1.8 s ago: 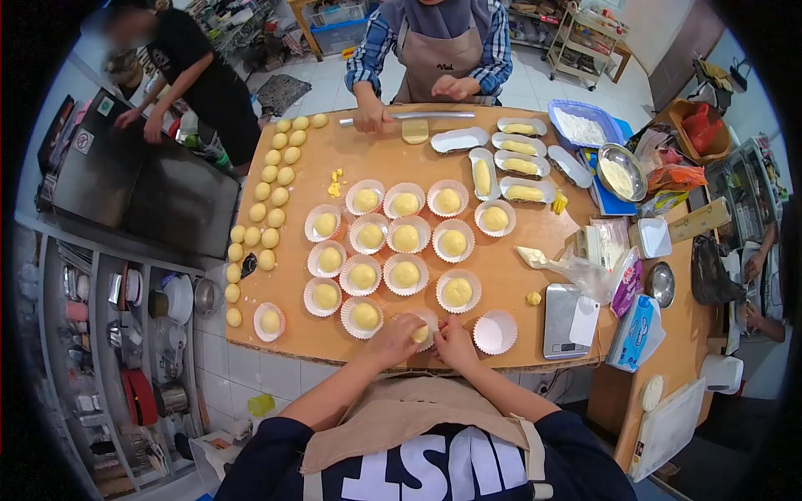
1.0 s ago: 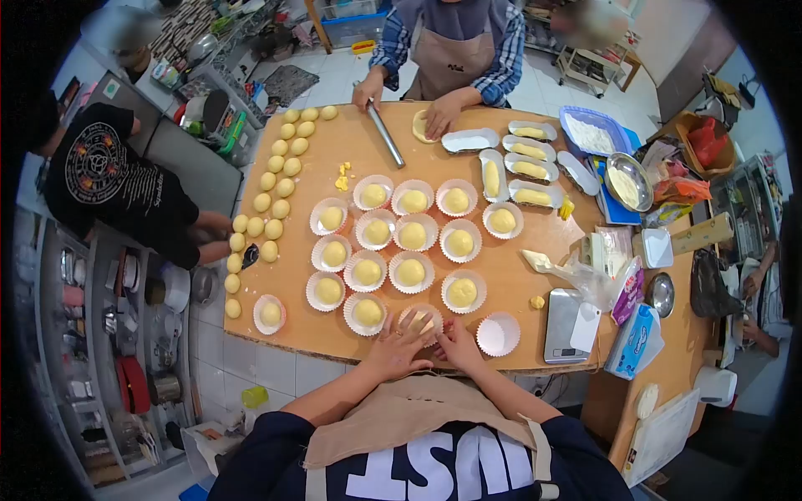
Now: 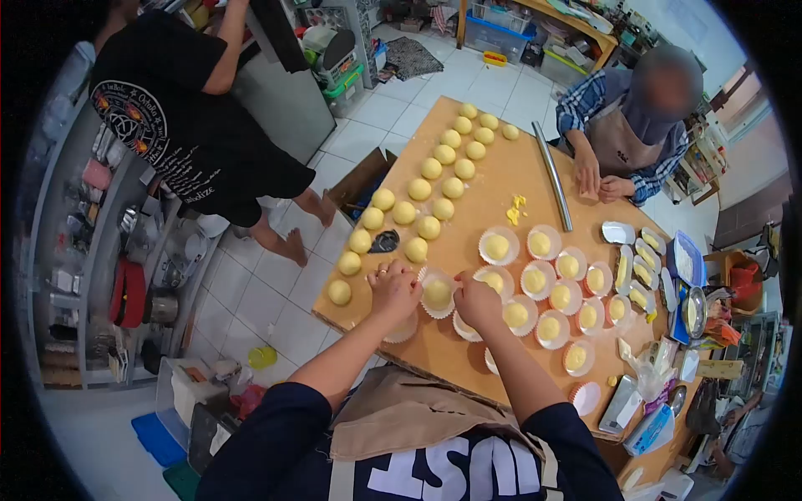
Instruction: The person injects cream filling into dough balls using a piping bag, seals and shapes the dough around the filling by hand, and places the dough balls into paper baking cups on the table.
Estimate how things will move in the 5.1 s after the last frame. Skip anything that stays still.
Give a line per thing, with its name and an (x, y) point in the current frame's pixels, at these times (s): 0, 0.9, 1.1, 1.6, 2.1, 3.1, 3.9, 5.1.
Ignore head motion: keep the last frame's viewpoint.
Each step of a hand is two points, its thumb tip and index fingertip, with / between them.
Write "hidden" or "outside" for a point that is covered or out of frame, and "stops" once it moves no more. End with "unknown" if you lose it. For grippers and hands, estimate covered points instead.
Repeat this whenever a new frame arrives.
yellow dough ball: (340, 292) (339, 295) (318, 285) (542, 359) (581, 391) (546, 405) (492, 413) (596, 401)
left hand: (417, 285)/(412, 284) (345, 304)/(345, 288) (319, 285)/(313, 274) (533, 358)/(540, 348) (575, 384)/(579, 383) (545, 422)/(553, 399) (490, 393)/(494, 389) (590, 397)/(598, 396)
right hand: (461, 290)/(461, 282) (528, 348)/(536, 339) (531, 346)/(538, 338) (548, 374)/(555, 349) (602, 399)/(600, 376) (567, 391)/(558, 392) (503, 438)/(526, 392) (617, 389)/(610, 389)

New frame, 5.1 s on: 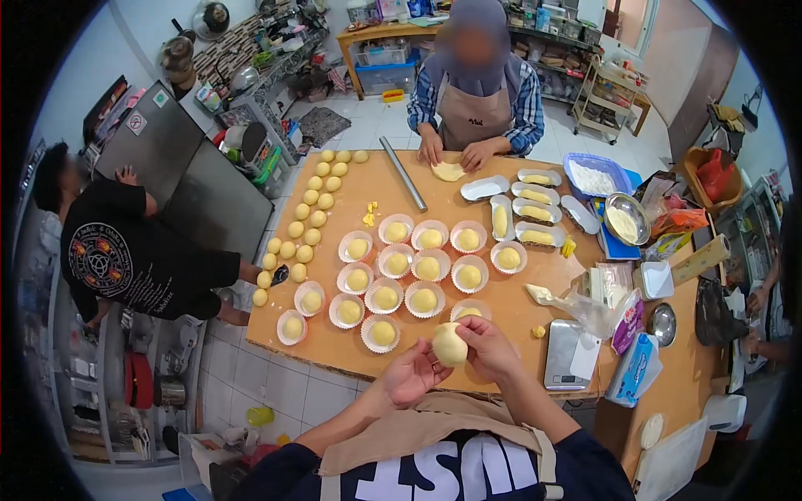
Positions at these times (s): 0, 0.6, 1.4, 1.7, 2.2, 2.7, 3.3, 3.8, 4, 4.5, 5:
yellow dough ball: (450, 344) (468, 344) (457, 328) (464, 331) (400, 338) (400, 319) (369, 308) (298, 307) (289, 307) (287, 314) (293, 323)
piping bag of cream: (563, 303) (563, 303) (563, 303) (563, 303) (565, 302) (561, 282) (442, 335) (348, 341) (336, 339) (322, 344) (322, 347)
left hand: (423, 339)/(444, 338) (451, 327)/(466, 330) (440, 318)/(450, 319) (434, 317)/(455, 316) (376, 328)/(401, 323) (384, 323)/(397, 300) (351, 308)/(365, 287) (284, 318)/(294, 293) (274, 315)/(286, 291) (273, 322)/(284, 299) (279, 325)/(290, 303)
right hand: (463, 324)/(456, 326) (478, 308)/(461, 315) (486, 305)/(475, 303) (492, 320)/(488, 296) (532, 301)/(544, 280) (543, 290)/(549, 276) (398, 341)/(407, 319) (300, 342)/(337, 330) (291, 342)/(327, 332) (279, 344)/(316, 340) (285, 347)/(318, 346)

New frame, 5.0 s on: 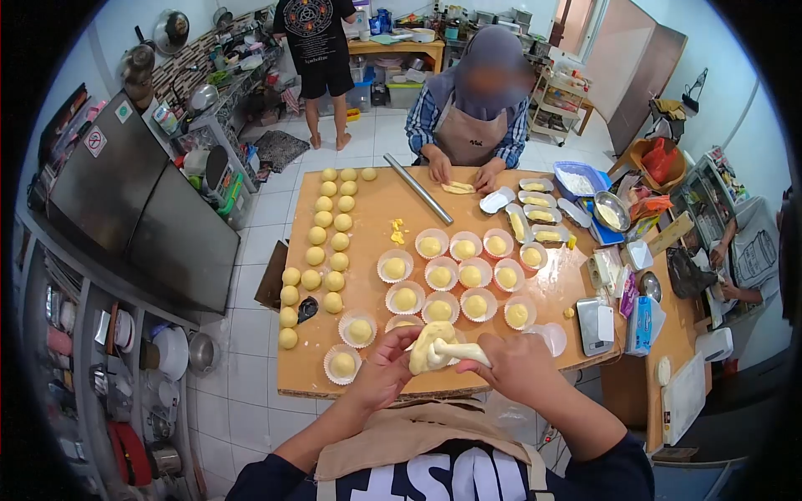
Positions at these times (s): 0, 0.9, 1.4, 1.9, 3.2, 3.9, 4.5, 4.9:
yellow dough ball: (432, 347) (450, 353) (511, 340) (505, 316) (470, 342) (508, 322) (524, 327) (456, 344)
piping bag of cream: (486, 357) (500, 364) (562, 346) (599, 285) (587, 286) stops
left hand: (414, 355)/(419, 328) (433, 355)/(443, 331) (495, 336)/(506, 318) (485, 320)/(502, 303) (454, 349)/(465, 327) (494, 330)/(506, 312) (504, 326)/(522, 315) (436, 342)/(449, 327)
right hand: (458, 370)/(492, 355) (475, 374)/(502, 363) (547, 349)/(562, 344) (593, 291)/(597, 277) (565, 278)/(564, 269) (593, 249)/(591, 248) (546, 316)/(540, 314) (479, 337)/(478, 329)

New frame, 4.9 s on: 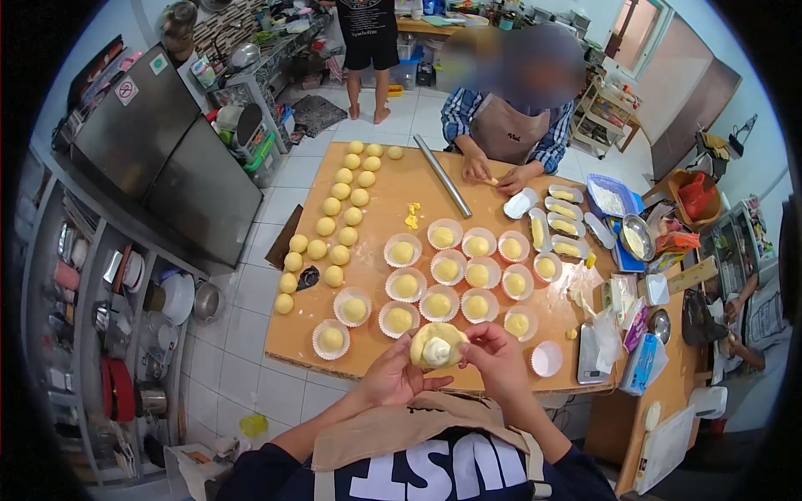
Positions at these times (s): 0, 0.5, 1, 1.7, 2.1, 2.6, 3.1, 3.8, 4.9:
yellow dough ball: (436, 347) (398, 337) (388, 329) (386, 337) (377, 349) (373, 354) (382, 361) (387, 387) (360, 337)
left hand: (416, 341)/(435, 327) (382, 330)/(414, 328) (358, 321)/(402, 318) (370, 315)/(398, 311) (359, 335)/(395, 330) (360, 336)/(382, 333) (373, 362)/(397, 348) (388, 375)/(412, 366) (334, 306)/(374, 310)
right hand: (460, 346)/(462, 338) (404, 364)/(425, 321) (396, 362)/(392, 353) (399, 365)/(401, 358) (388, 359)/(397, 350) (382, 376)/(405, 330) (394, 371)/(399, 357) (393, 367)/(395, 329) (389, 345)/(387, 327)

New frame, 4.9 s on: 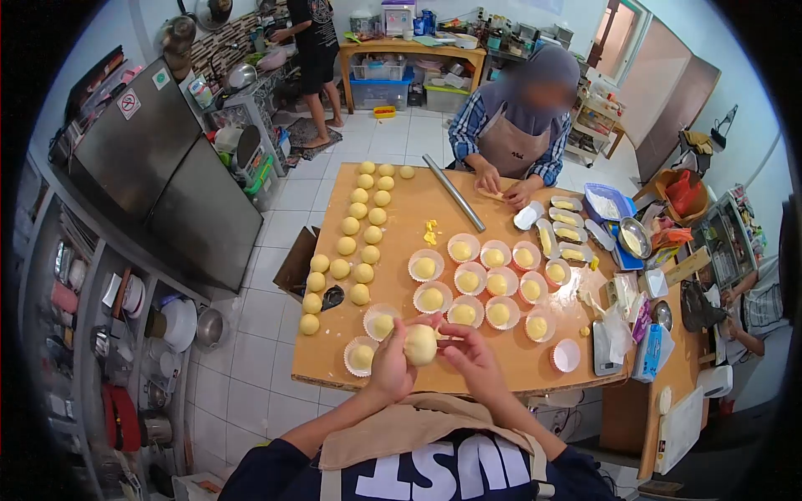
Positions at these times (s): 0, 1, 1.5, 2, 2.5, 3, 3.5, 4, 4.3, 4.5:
yellow dough ball: (420, 344) (412, 355) (423, 375) (428, 370) (460, 355) (580, 356) (603, 339) (606, 337) (599, 333) (587, 351)
left hand: (394, 317)/(430, 318) (393, 327)/(423, 326) (397, 334)/(441, 334) (411, 341)/(450, 335) (433, 334)/(475, 331) (574, 360)/(576, 323) (588, 326)/(601, 314) (592, 312)/(608, 310) (585, 313)/(597, 312) (573, 331)/(589, 331)
right hand: (448, 349)/(443, 332) (429, 382)/(422, 370) (448, 390)/(430, 379) (456, 385)/(442, 367) (487, 369)/(475, 357) (591, 362)/(596, 357) (616, 349)/(616, 335) (622, 344)/(622, 332) (607, 350)/(613, 332) (604, 371)/(616, 320)

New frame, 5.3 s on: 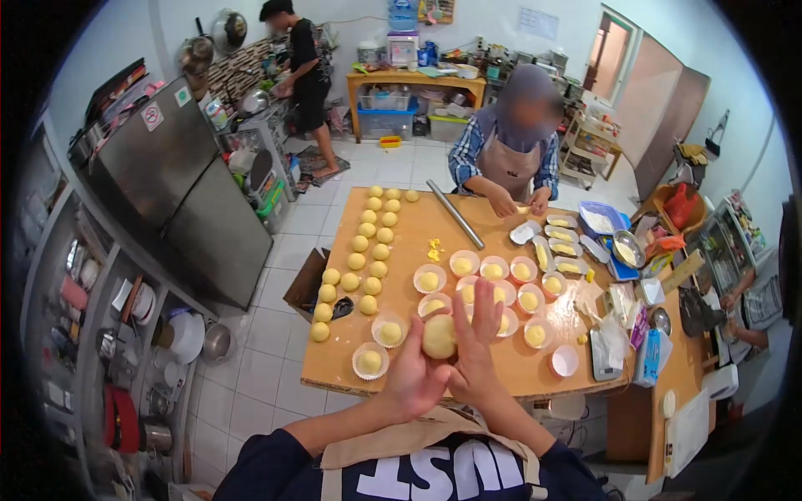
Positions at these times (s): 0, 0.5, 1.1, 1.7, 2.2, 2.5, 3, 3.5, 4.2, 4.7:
yellow dough ball: (440, 336) (441, 349) (466, 345) (569, 320) (570, 333) (587, 334) (558, 349) (475, 361) (430, 361) (463, 351)
left hand: (421, 323)/(446, 311) (423, 323)/(457, 323) (451, 320)/(480, 316) (548, 310)/(564, 301) (553, 323)/(569, 321) (576, 324)/(587, 315) (543, 332)/(565, 334) (462, 334)/(490, 335) (412, 335)/(443, 330) (442, 336)/(473, 332)
right hand: (449, 367)/(457, 296) (447, 375)/(450, 306) (478, 362)/(478, 313) (576, 335)/(575, 322) (585, 342)/(582, 330) (598, 337)/(601, 323) (575, 353)/(569, 344) (497, 369)/(487, 360) (449, 373)/(445, 359) (484, 360)/(482, 345)

